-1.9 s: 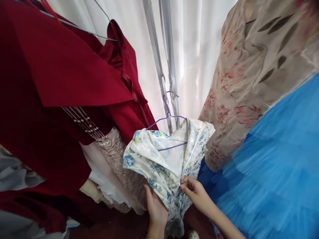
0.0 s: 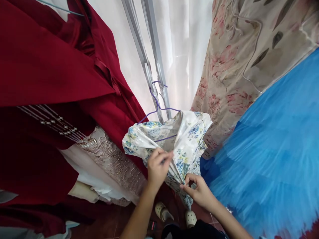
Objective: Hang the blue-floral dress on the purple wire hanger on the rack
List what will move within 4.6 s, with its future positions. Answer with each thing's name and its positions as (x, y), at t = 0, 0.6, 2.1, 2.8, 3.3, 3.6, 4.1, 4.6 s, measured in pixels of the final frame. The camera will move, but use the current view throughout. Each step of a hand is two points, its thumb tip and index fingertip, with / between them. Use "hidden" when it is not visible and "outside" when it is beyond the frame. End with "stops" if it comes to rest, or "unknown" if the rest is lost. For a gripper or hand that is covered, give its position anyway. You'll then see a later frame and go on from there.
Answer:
white blue-floral dress: (177, 151) (174, 149) (164, 146) (184, 170) (196, 208) (189, 197) (191, 172) (166, 149)
left hand: (172, 156)/(174, 157) (165, 120)/(166, 118) (118, 122)/(112, 122) (174, 169)/(171, 171) (192, 185)/(195, 183) (176, 189)/(175, 193) (149, 179)/(148, 183) (127, 132)/(130, 133)
right hand: (182, 185)/(188, 189) (182, 171)/(184, 176) (173, 156)/(173, 158) (180, 167)/(182, 177) (198, 194)/(193, 191) (209, 180)/(196, 172) (211, 139)/(215, 140) (188, 126)/(188, 130)

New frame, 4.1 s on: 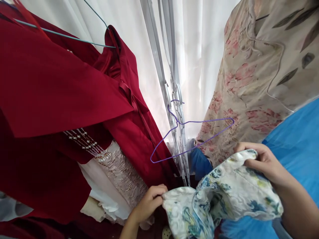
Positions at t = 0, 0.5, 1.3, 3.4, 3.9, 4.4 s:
white blue-floral dress: (217, 199) (184, 167) (183, 179) hidden hidden (180, 182)
left hand: (165, 201)/(164, 207) (143, 147)/(145, 147) (160, 135)/(161, 134) unknown
right hand: (239, 161)/(242, 161) (206, 142)/(206, 146) (204, 153)/(208, 158) unknown

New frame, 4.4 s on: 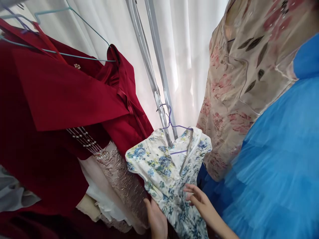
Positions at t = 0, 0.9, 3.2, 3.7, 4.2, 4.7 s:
white blue-floral dress: (170, 179) (170, 166) (189, 199) (197, 198) (172, 184) (186, 171)
left hand: (160, 191)/(163, 185) (176, 189)/(177, 182) (189, 181)/(194, 178) (177, 196)/(175, 187) (134, 181)/(133, 186) (163, 217)/(174, 212)
right hand: (187, 191)/(185, 185) (175, 187)/(178, 194) (185, 171)/(182, 186) (216, 165)/(217, 171) (187, 135)/(186, 136) (191, 130)/(187, 129)

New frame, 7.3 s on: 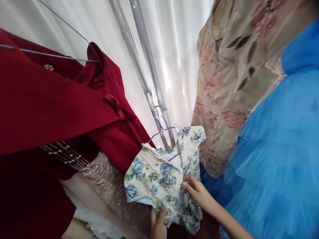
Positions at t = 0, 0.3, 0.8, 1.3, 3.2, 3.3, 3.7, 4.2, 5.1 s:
white blue-floral dress: (167, 179) (162, 176) (159, 178) (169, 170) (189, 179) (201, 185) (224, 222) (218, 194) (161, 168)
left hand: (169, 198)/(167, 190) (156, 202)/(150, 195) (143, 194)/(131, 190) (176, 195)/(177, 196) (167, 173)/(170, 178) (195, 197)/(199, 190) (198, 211)/(196, 215) (208, 197)/(196, 178) (115, 166)/(122, 165)
right hand: (184, 183)/(182, 182) (175, 181)/(177, 184) (172, 187)/(174, 193) (170, 195)/(175, 204) (177, 170)/(177, 188) unknown

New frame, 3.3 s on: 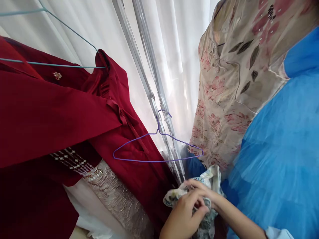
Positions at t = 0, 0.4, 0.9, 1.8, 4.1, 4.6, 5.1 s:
white blue-floral dress: (207, 189) (233, 228) (226, 198) (166, 172) (157, 213) (168, 189) (173, 182)
purple wire hanger: (159, 140) (159, 140) (159, 140) (159, 140) (153, 165) (163, 148) (171, 134)
left hand: (202, 202)/(205, 194) (205, 216)/(203, 221) (215, 202)/(201, 181) (119, 170)/(126, 169) unknown

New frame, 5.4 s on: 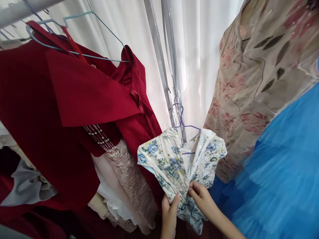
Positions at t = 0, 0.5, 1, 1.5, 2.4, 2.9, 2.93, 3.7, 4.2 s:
white blue-floral dress: (180, 173) (178, 167) (177, 160) (179, 163) (187, 171) (186, 162) (186, 162) (184, 159) (197, 168)
left hand: (179, 193)/(176, 185) (174, 188)/(167, 181) (184, 184)/(184, 189) (184, 190)/(188, 189) (200, 205)/(202, 211) (173, 152)/(171, 142) (175, 148)/(174, 139) unknown
right hand: (187, 188)/(189, 193) (185, 185)/(187, 192) (184, 172)/(186, 179) (186, 187)/(188, 189) (190, 145)/(192, 153) (186, 142)/(187, 148) (186, 142)/(187, 148) (184, 165)/(189, 171) (198, 175)/(202, 181)

